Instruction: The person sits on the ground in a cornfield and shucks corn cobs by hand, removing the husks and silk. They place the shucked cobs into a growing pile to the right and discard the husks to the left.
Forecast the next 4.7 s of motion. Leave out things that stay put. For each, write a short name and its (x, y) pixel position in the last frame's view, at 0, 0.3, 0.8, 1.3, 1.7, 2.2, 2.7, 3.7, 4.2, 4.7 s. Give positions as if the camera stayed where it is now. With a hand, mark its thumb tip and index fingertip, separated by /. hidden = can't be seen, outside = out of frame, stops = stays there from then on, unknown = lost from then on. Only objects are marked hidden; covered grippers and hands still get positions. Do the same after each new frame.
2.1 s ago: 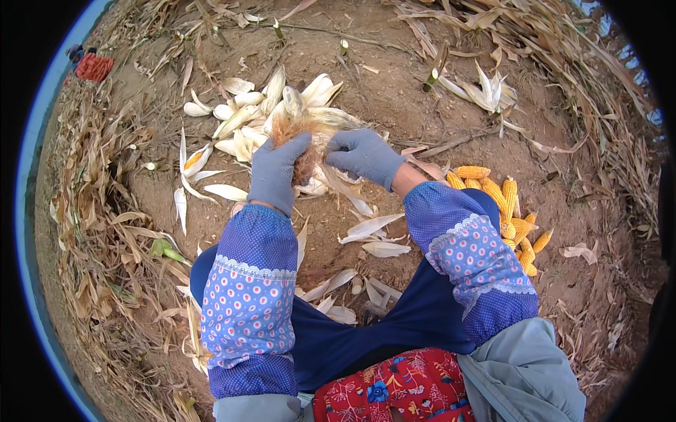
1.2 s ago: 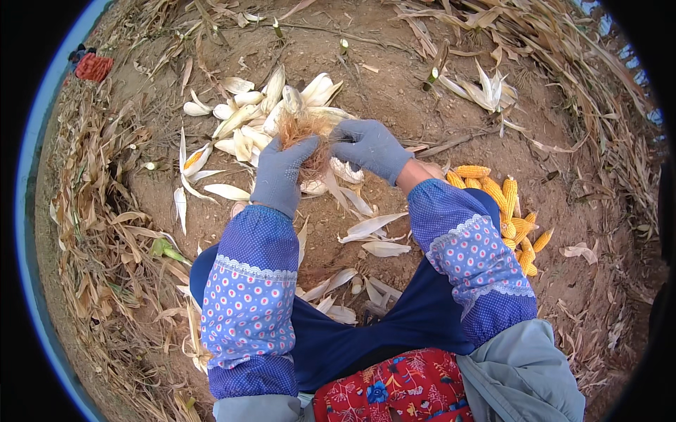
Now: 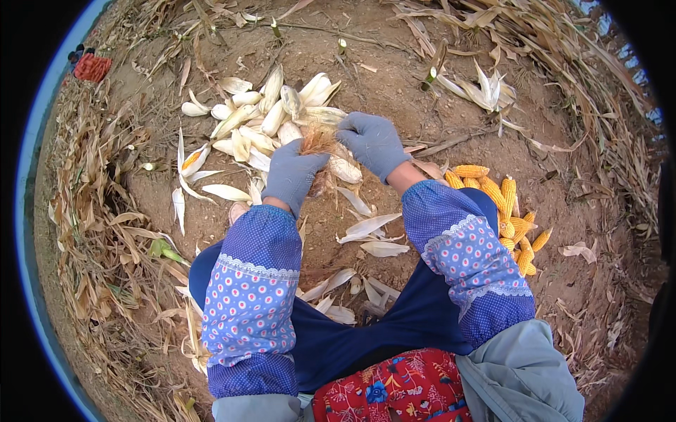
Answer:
bunch of reddish-brown corn silk: (318, 148) (322, 147) (296, 145) (279, 137) (277, 139) (276, 137) (287, 138) (277, 143) (277, 146) (285, 149)
left hand: (326, 156)/(325, 147) (332, 158)/(330, 152) (307, 148)/(305, 143) (290, 138)/(286, 132) (284, 136)/(281, 130) (285, 135)/(283, 131) (296, 138)/(293, 132) (277, 134)/(275, 130) stops
right hand: (338, 135)/(341, 133) (345, 132)/(349, 133) (332, 148)/(329, 148) (337, 158)/(341, 151) (319, 162)/(318, 152) (352, 128)/(357, 125) (313, 162)/(317, 162) (312, 157)/(315, 160) (345, 151)/(353, 143) (303, 172)/(310, 169)

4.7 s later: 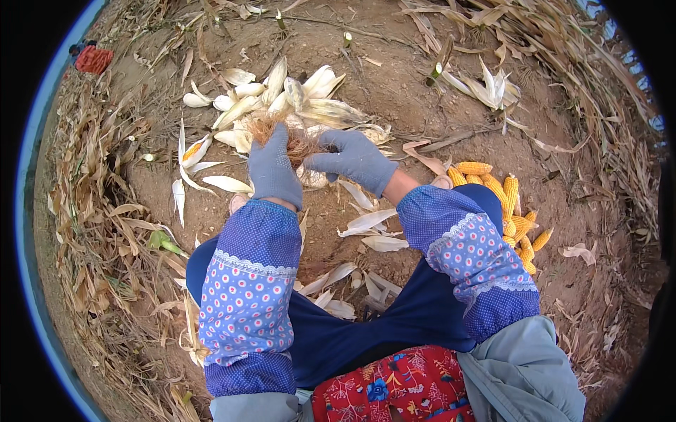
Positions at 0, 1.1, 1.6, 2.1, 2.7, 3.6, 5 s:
bunch of reddish-brown corn silk: (289, 139) (320, 135) (323, 140) (325, 136) (299, 134) (313, 139) (313, 135)
left hand: (278, 123)/(275, 123) (328, 128)/(327, 134) (339, 144)/(336, 147) (340, 145)/(336, 146) (312, 140)/(310, 141) (325, 144)/(322, 142) (326, 139)/(323, 134)
right hand: (308, 163)/(314, 160) (338, 125)/(334, 124) (336, 128)/(340, 131) (342, 122)/(345, 128) (375, 92)/(374, 101) (375, 97)/(377, 105) (340, 128)/(335, 130)

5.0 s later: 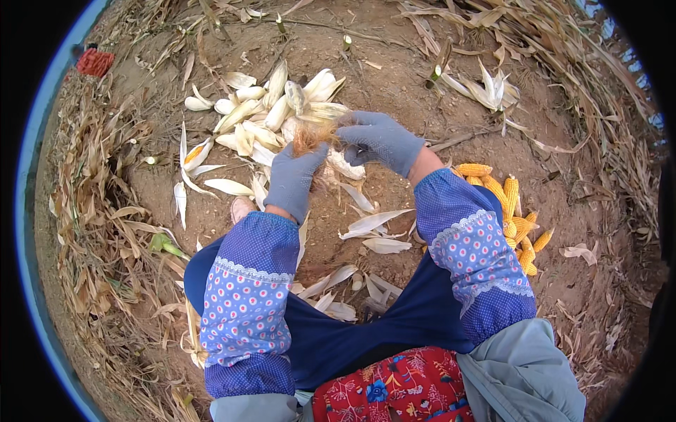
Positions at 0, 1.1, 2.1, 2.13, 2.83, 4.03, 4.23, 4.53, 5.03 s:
bunch of reddish-brown corn silk: (313, 138) (296, 136) (315, 134) (315, 134) (344, 128) (356, 201) (355, 209) (322, 206) (353, 210)
left hand: (326, 142)/(323, 137) (311, 136)/(307, 133) (328, 137)/(323, 134) (325, 136)/(320, 133) (357, 136)/(351, 132) (365, 200)/(366, 198) (362, 207)/(358, 204) (335, 202)/(338, 202) (369, 209)/(364, 203)
right hand: (340, 131)/(335, 133) (367, 106)/(369, 105) (347, 116)/(352, 123) (355, 112)/(358, 119) (371, 134)/(371, 136) (369, 228)/(368, 223) (379, 229)/(377, 228) (393, 215)/(394, 217) (372, 233)/(370, 232)

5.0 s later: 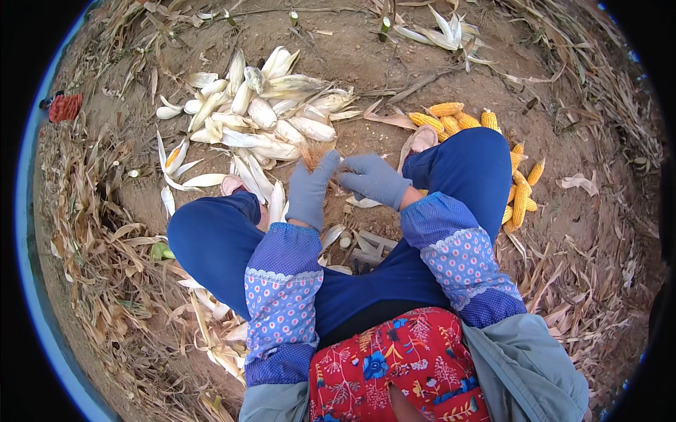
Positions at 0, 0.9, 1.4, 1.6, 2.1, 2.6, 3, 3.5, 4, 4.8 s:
left hand: (330, 155)/(327, 153) (327, 160)/(319, 152) (333, 163)/(324, 154) (327, 161)/(320, 153) (325, 159)/(321, 152) (322, 159)/(318, 153) (329, 161)/(327, 157) (328, 161)/(326, 156) (328, 156)/(324, 155) (313, 154)/(310, 156)
right hand: (339, 179)/(340, 180) (349, 148)/(346, 155) (364, 137)/(365, 142) (379, 130)/(379, 135) (345, 149)/(344, 151) (354, 139)/(349, 148) (346, 149)/(348, 152) (348, 138)/(345, 144) (342, 147)/(342, 148) (360, 133)/(359, 139)

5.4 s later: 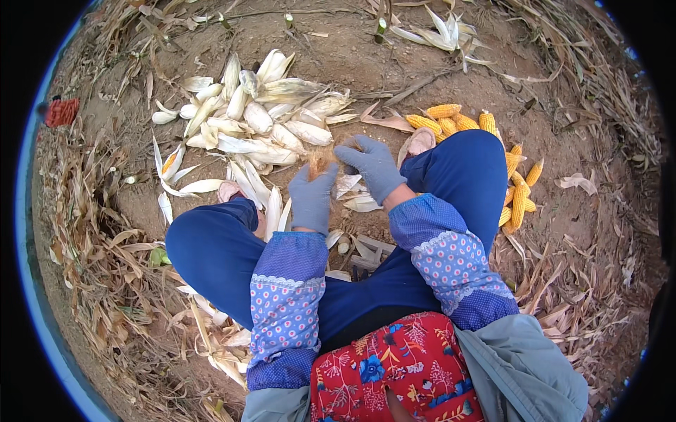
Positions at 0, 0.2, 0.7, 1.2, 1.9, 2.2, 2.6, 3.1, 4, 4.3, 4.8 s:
bunch of reddish-brown corn silk: (320, 164) (322, 164) (293, 168) (314, 155) (308, 158) (317, 158) (344, 162) (338, 171) (337, 167) (333, 161) (338, 163)
left hand: (334, 165)/(331, 163) (337, 167)/(334, 165) (305, 163)/(301, 164) (340, 161)/(311, 143) (325, 166)/(314, 149) (326, 164)/(315, 144) (350, 185)/(326, 139) (304, 150)/(317, 151) (352, 177)/(339, 162) (338, 171)/(330, 159) (350, 171)/(344, 165)
right hand: (339, 151)/(339, 152) (342, 150)/(344, 152) (366, 124)/(347, 134) (357, 129)/(331, 145) (362, 159)/(356, 159) (347, 169)/(342, 167) (343, 175)/(346, 170) (351, 164)/(349, 157) (351, 160)/(346, 165) (371, 142)/(365, 143) (358, 153)/(355, 150)

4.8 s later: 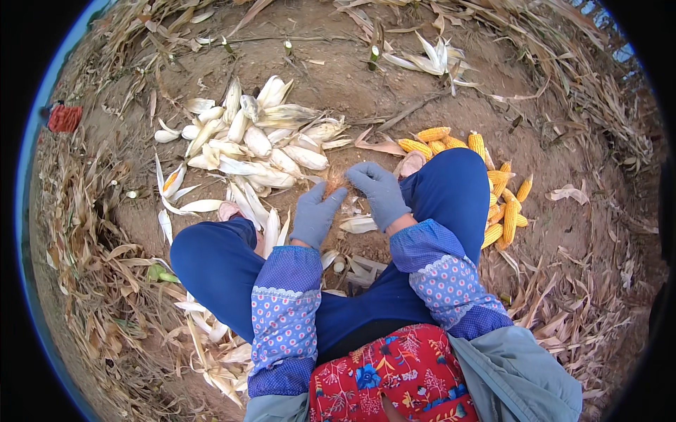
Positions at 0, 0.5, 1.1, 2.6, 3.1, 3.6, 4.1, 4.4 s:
bunch of reddish-brown corn silk: (334, 184) (320, 182) (333, 188) (332, 188) (336, 189) (328, 185) stops
right hand: (352, 174)/(349, 172) (366, 162)/(365, 164) (362, 166)/(361, 166) (344, 177)/(343, 178) (381, 157)/(377, 162) (346, 174)/(343, 174) (377, 157)/(374, 161) (351, 169)/(348, 171)

